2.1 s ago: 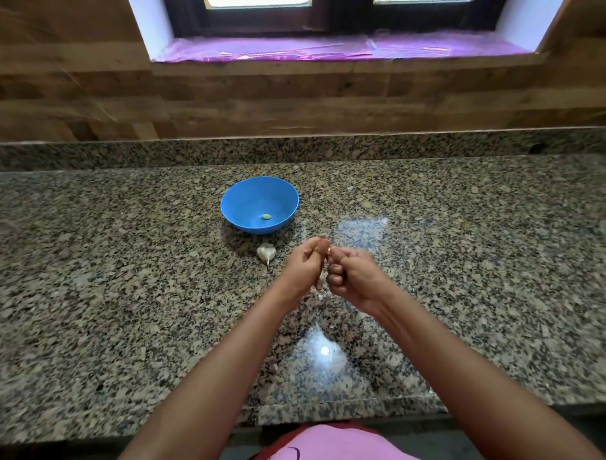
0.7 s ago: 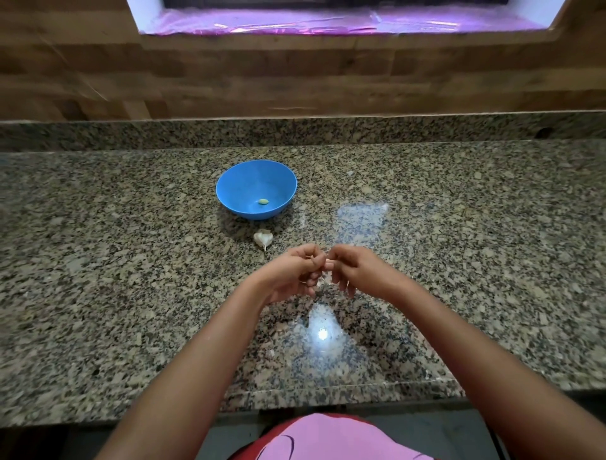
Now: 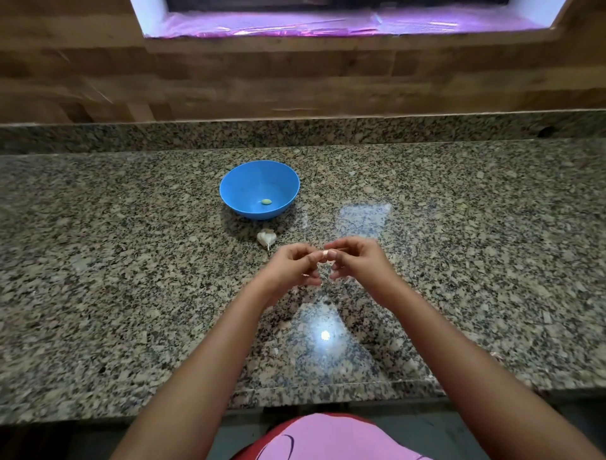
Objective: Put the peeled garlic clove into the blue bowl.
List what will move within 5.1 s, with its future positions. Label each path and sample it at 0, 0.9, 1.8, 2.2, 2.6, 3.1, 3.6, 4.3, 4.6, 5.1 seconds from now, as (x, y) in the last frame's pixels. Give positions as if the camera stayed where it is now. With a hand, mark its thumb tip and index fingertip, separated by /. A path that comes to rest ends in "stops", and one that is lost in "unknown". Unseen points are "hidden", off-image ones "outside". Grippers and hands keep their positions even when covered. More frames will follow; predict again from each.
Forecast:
garlic clove: (325, 253) (324, 256) (327, 261) (326, 267) (327, 262) (327, 266) (325, 264) (278, 254) (255, 258) (256, 264)
papery garlic skin: hidden hidden hidden (319, 264) (321, 278) (318, 267) (318, 265) (257, 270) (262, 281) (284, 283)
left hand: (323, 258)/(324, 262) (327, 255)/(325, 253) (320, 256)/(318, 258) (314, 262)/(309, 262) (324, 267)/(321, 260) (323, 268)/(325, 262) (322, 264)/(319, 261) (261, 268)/(261, 267) (264, 279)/(264, 275) (289, 279)/(289, 276)
right hand: (329, 255)/(325, 251) (328, 258)/(325, 252) (329, 260)/(322, 256) (328, 266)/(323, 264) (328, 264)/(324, 261) (326, 266)/(327, 265) (323, 266)/(324, 258) (277, 257)/(277, 252) (260, 257)/(255, 256) (298, 290)/(317, 249)

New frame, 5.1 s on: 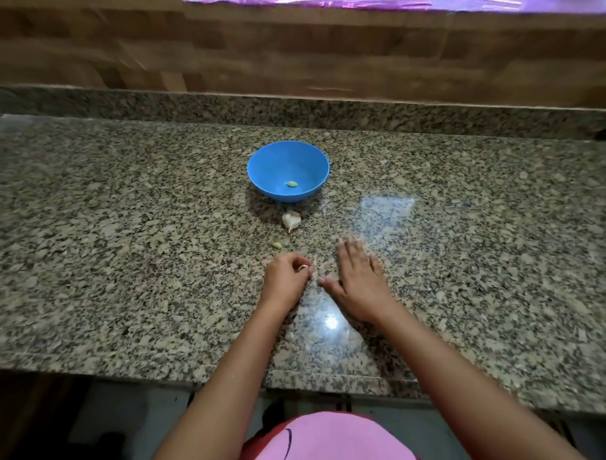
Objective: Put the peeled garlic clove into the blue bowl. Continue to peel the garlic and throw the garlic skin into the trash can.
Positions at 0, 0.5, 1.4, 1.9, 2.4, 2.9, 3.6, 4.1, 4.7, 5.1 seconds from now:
garlic clove: (277, 246) (277, 246) hidden hidden hidden hidden hidden hidden (288, 181) (289, 182)
papery garlic skin: (304, 268) (292, 278) outside outside outside hidden hidden hidden hidden hidden
left hand: (310, 265)/(309, 261) (293, 278)/(294, 272) outside outside outside outside outside/(5, 285) (259, 241)/(264, 236) (286, 175)/(280, 173) (271, 211)/(270, 205)
right hand: (318, 277)/(341, 238) (325, 293)/(318, 280) outside outside outside outside (58, 261)/(47, 258) (281, 220)/(272, 219) (318, 200)/(309, 198) (280, 221)/(288, 215)

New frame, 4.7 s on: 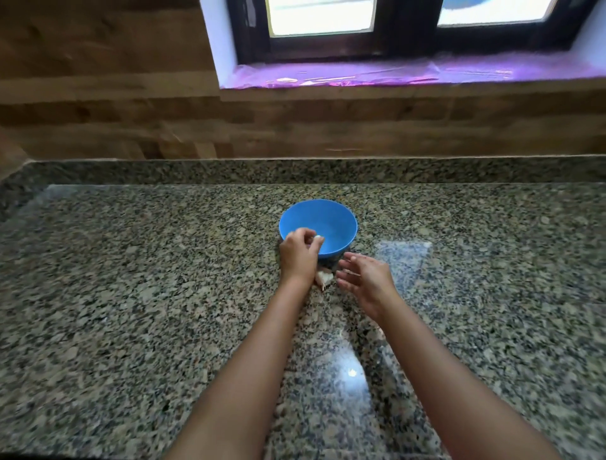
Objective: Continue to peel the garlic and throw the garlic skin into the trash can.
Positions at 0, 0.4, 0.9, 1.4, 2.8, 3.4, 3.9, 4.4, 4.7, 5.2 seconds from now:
white garlic bulb: (324, 278) (319, 277) (329, 280) (329, 274) (332, 276) (323, 291) stops
garlic clove: hidden hidden hidden hidden (343, 274) (364, 300) (375, 329) (379, 323) (375, 322) (375, 339)
left hand: (319, 236)/(312, 234) (304, 270)/(303, 264) (328, 282)/(329, 271) (330, 274)/(332, 265) (330, 274)/(331, 264) (324, 291)/(316, 279) (368, 319)/(371, 320) (376, 324)/(372, 317) (374, 326)/(373, 319) (368, 338)/(361, 316)
right hand: (351, 259)/(341, 256) (313, 280)/(319, 273) (332, 281)/(329, 280) (330, 277)/(330, 273) (340, 277)/(340, 274) (363, 304)/(359, 303) (378, 337)/(376, 320) (380, 327)/(375, 324) (380, 329)/(375, 327) (371, 337)/(374, 334)

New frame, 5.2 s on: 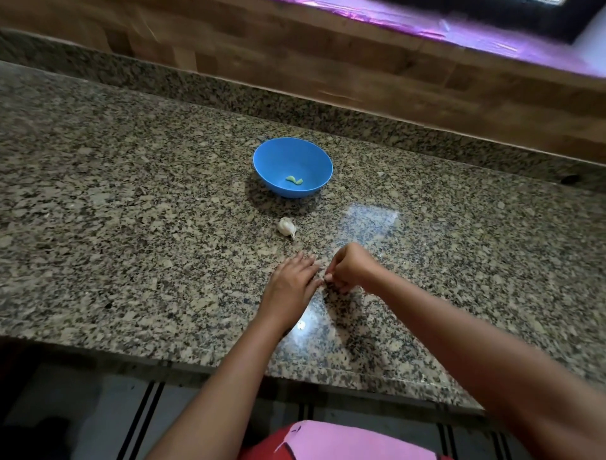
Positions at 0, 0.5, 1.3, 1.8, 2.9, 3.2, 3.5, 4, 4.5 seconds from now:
garlic clove: (328, 278) (328, 276) (349, 253) (348, 251) (342, 265) (344, 264) (343, 265) (338, 262) (337, 264)
left hand: (321, 275)/(319, 256) (322, 273)/(324, 263) (347, 243)/(351, 261) (345, 240)/(349, 260) (340, 256)/(344, 269) (341, 257)/(343, 268) (329, 269)/(329, 275) (336, 262)/(334, 259) (332, 266)/(332, 265)
right hand: (325, 275)/(328, 273) (326, 277)/(329, 277) (348, 256)/(343, 263) (351, 258)/(347, 267) (340, 268)/(339, 264) (341, 268)/(340, 263) (346, 268)/(340, 259) (338, 264)/(335, 262) (340, 267)/(335, 265)

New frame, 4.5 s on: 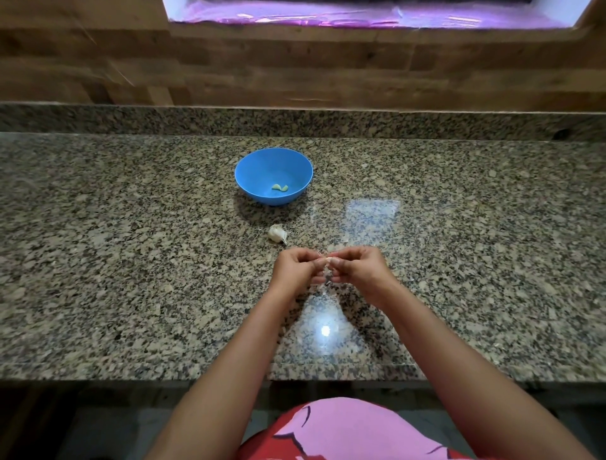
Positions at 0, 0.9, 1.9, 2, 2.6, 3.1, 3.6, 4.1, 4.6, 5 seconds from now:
garlic clove: (329, 260) (331, 259) (334, 253) (334, 253) (319, 253) (266, 259) (263, 269) stops
papery garlic skin: hidden (331, 270) (331, 271) (332, 271) (306, 264) (320, 265) (333, 265) (308, 265) (304, 275) (312, 280)
left hand: (325, 263)/(324, 262) (332, 259)/(327, 263) (337, 254)/(334, 254) (335, 254)/(334, 254) (308, 256)/(305, 257) (265, 277)/(264, 277) (323, 275)/(301, 252) (308, 267)/(299, 247) (300, 286)/(299, 257) (304, 287)/(310, 277)
right hand: (332, 263)/(328, 261) (333, 259)/(330, 257) (333, 258)/(332, 253) (334, 257)/(332, 252) (318, 255)/(316, 254) (268, 254)/(270, 254) (339, 273)/(360, 239) (318, 284)/(321, 249) (331, 298)/(321, 286) (345, 280)/(335, 275)

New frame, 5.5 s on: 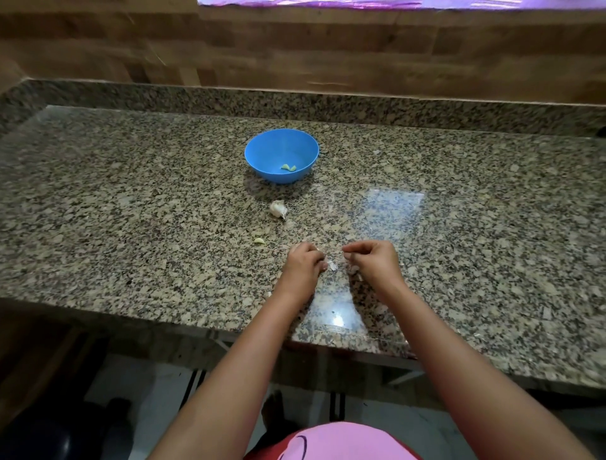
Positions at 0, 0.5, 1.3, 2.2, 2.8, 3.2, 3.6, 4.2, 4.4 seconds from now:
papery garlic skin: (329, 264) (331, 262) (318, 268) (198, 265) outside outside outside hidden hidden
left hand: (327, 259)/(323, 253) (329, 265)/(333, 265) (330, 287)/(319, 268) (200, 268)/(196, 262) outside outside outside outside outside
right hand: (345, 254)/(342, 249) (355, 259)/(352, 253) (337, 264)/(335, 261) (229, 264)/(225, 259) outside outside outside outside outside

